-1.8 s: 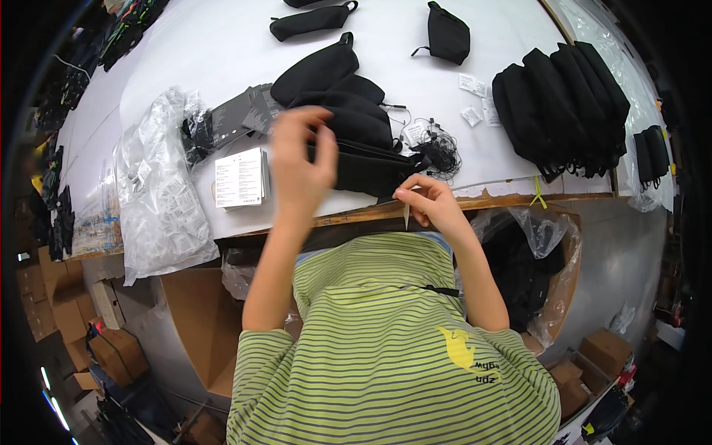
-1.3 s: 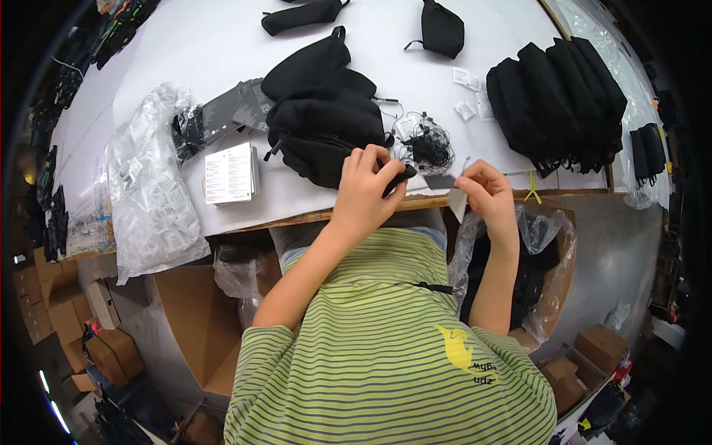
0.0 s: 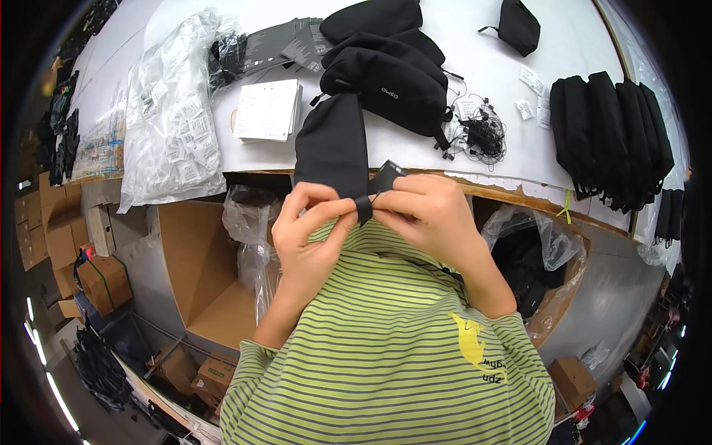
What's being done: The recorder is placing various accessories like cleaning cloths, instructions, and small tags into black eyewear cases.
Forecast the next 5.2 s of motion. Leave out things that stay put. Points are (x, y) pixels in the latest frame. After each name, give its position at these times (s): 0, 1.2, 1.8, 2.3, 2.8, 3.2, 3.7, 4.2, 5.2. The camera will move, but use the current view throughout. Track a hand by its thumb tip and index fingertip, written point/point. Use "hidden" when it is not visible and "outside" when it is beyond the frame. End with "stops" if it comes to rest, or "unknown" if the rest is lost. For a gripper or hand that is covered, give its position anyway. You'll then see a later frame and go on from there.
black zippered eyewear case: (333, 147) (356, 145) (376, 182) (400, 180) (386, 198) (391, 213) (387, 211) (363, 222) (371, 281)
black and white tags on a string: (386, 178) (396, 217) (424, 185) (437, 175) hidden hidden hidden (464, 209) (417, 205)
left hand: (353, 209)/(350, 200) (392, 214)/(385, 210) (360, 160)/(385, 141) (359, 165)/(366, 157) (366, 198)/(374, 186) (361, 211)/(377, 200) (357, 209)/(373, 201) (343, 231)/(341, 213) (351, 305)/(346, 288)
right hand: (378, 213)/(380, 205) (412, 206)/(418, 181) (435, 205)/(441, 184) (433, 182)/(435, 163) (404, 199)/(409, 192) (406, 206)/(408, 199) (415, 205)/(411, 202) (446, 234)/(453, 198) (432, 191)/(422, 218)

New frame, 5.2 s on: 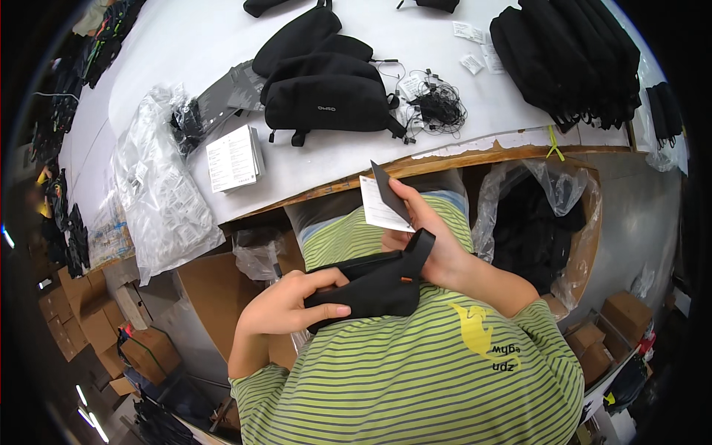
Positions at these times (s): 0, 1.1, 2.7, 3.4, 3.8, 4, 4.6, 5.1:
black zippered eyewear case: (369, 286) (415, 209) (385, 184) (347, 172) (345, 180) (344, 177) (360, 196) (339, 169)
left hand: (350, 314)/(343, 299) (409, 90)/(402, 76) (377, 162)/(374, 145) (326, 143)/(335, 130) (320, 136)/(337, 128) (324, 140)/(333, 126) (352, 166)/(355, 139) (317, 132)/(331, 123)
right hand: (395, 182)/(393, 211) (445, 239)/(453, 223) (426, 131)/(411, 116) (390, 203)/(392, 194) (388, 222)/(391, 210) (384, 210)/(387, 200) (394, 143)/(400, 133) (381, 243)/(382, 228)

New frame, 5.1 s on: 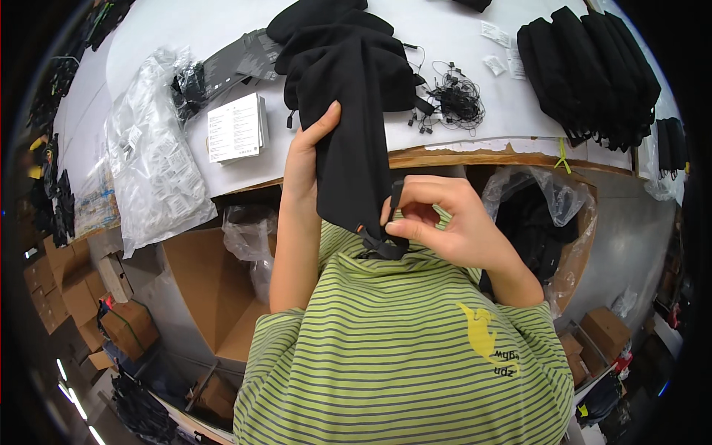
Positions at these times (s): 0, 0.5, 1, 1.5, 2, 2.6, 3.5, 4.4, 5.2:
black zippered eyewear case: (353, 150) (377, 144) (390, 182) hidden (637, 63) (637, 63) hidden hidden hidden
white printed instruction card: (234, 128) (234, 128) (234, 128) (234, 128) (228, 133) (214, 148) (271, 141) (335, 143) (366, 160)
thin black tag string: hidden hidden hidden hidden hidden hidden (496, 36) hidden (385, 134)
left hand: (334, 108)/(349, 102) (328, 136)/(334, 117) (342, 198)/(331, 166) (194, 144)/(171, 140) (214, 152)/(200, 148) (206, 168)/(199, 167) (265, 170)/(258, 145) (366, 150)/(338, 129) (374, 155)/(371, 145)
right hand: (393, 234)/(395, 218) (426, 188)/(401, 151) (448, 181)/(451, 160) unknown

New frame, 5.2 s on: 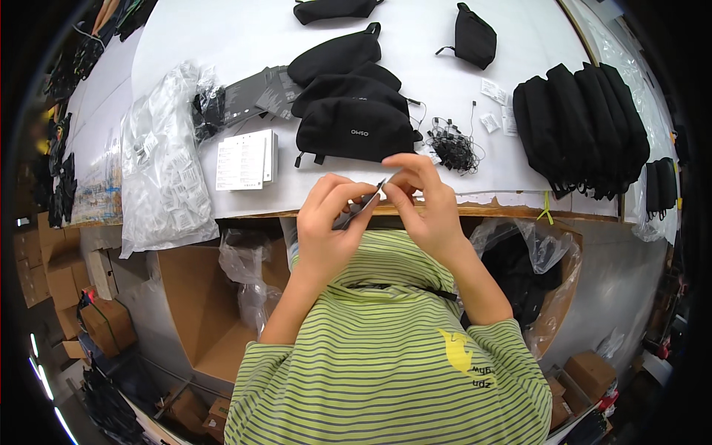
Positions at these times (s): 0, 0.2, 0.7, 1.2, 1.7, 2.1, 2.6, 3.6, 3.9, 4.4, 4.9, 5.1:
black zippered eyewear case: (356, 129) (356, 129) (356, 129) (351, 129) (347, 154) (348, 159) (345, 161) (344, 160) (341, 167) (362, 188) (364, 210) (364, 214)
white printed instruction card: (365, 205) (381, 209) (414, 246) (403, 239) (393, 233) (385, 228) hidden hidden hidden hidden hidden hidden
black hang tag: (356, 208) (377, 219) (393, 243) (430, 205) (376, 233) (400, 220) (401, 215) (392, 215) hidden hidden hidden hidden
thin black tag string: (384, 184) (392, 202) (408, 220) (441, 212) (408, 209) (378, 207) (399, 224) (396, 212) hidden hidden hidden hidden
left hand: (372, 201)/(371, 193) (376, 211)/(375, 204) (400, 221)/(397, 220) (407, 164)/(418, 155) (370, 217)/(367, 208) (347, 207)/(345, 204) (386, 224)/(384, 219) (394, 220)/(386, 216) (397, 242)/(389, 237) (338, 226)/(334, 215) (333, 223)/(344, 209) (335, 227)/(343, 214)
right hand: (386, 192)/(392, 163) (395, 210)/(402, 200) (411, 225)/(408, 223) (441, 215)/(440, 216) (390, 222)/(390, 211) (400, 217)/(403, 209) (415, 215)/(411, 206) (402, 210)/(408, 200) (388, 195)/(399, 165) (399, 184)/(389, 164) (401, 201)/(381, 186) (398, 204)/(380, 186)

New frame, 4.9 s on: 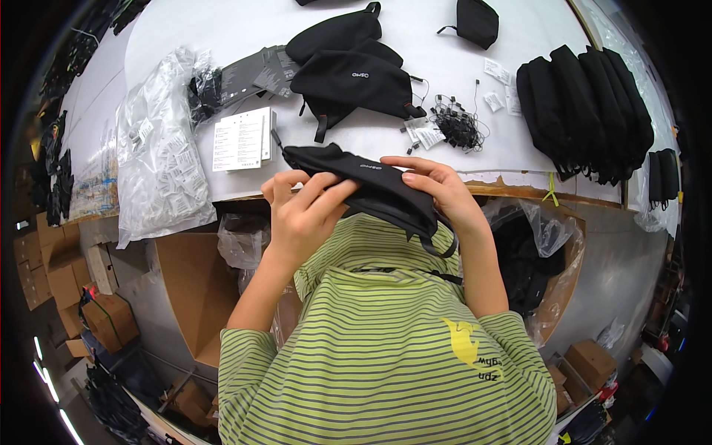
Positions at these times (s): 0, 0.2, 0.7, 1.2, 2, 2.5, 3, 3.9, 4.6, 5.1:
black zippered eyewear case: (367, 187) (367, 191) (331, 201) (346, 255) (397, 229) (403, 232) (430, 219) (376, 175) (344, 156) (366, 152)
white printed instruction card: hidden hidden (467, 194) (438, 134) hidden hidden hidden hidden hidden hidden
thin black tag string: hidden hidden (424, 171) (446, 197) hidden hidden hidden hidden hidden hidden
left hand: (335, 201)/(346, 185) (336, 205)/(345, 191) (313, 205)/(300, 191) (330, 278)/(320, 268) (380, 251)/(378, 231) (432, 152)/(415, 138) (417, 133)/(411, 130) (371, 157)/(367, 129) (336, 129)/(346, 118) (328, 135)/(350, 129)
right hand: (405, 177)/(384, 162) (402, 180)/(383, 163) (450, 214)/(443, 161) (439, 136)/(419, 139) (399, 215)/(410, 207) (430, 269)/(444, 254) (458, 252)/(471, 242) (446, 177)/(417, 138) (391, 230)/(397, 220) (404, 208)/(381, 184)

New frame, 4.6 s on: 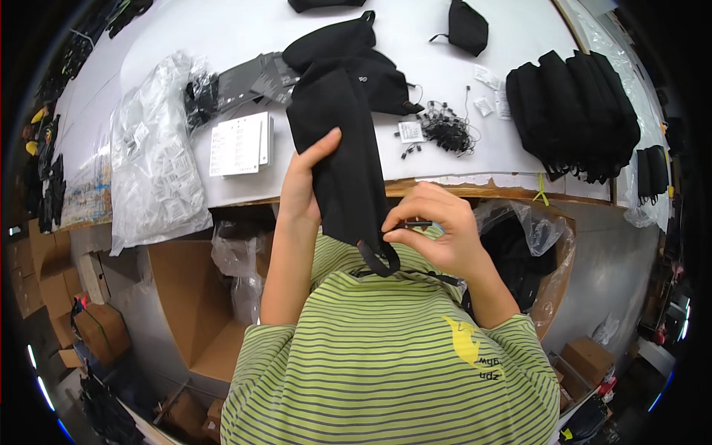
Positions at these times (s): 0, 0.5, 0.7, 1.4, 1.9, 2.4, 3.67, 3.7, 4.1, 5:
black zippered eyewear case: (343, 161) (363, 158) (389, 170) (405, 208) hidden (622, 115) hidden hidden hidden hidden
white printed instruction card: (236, 147) (236, 147) (236, 147) (236, 147) (236, 147) (232, 145) (287, 174) (289, 176) (316, 187) (355, 183)
thin black tag string: hidden hidden hidden hidden hidden hidden (468, 99) (474, 93) (482, 85) (382, 162)
left hand: (337, 135)/(345, 124) (328, 142)/(349, 135) (332, 177)/(301, 145) (349, 209)/(349, 177) (221, 156)/(192, 144) (227, 156)/(194, 146) (271, 172)/(260, 156) (274, 171)/(261, 156) (304, 175)/(292, 174) (367, 180)/(361, 171)
right hand: (391, 231)/(397, 222) (402, 211)/(381, 187) (418, 194)/(413, 155) (464, 206)/(461, 187) unknown

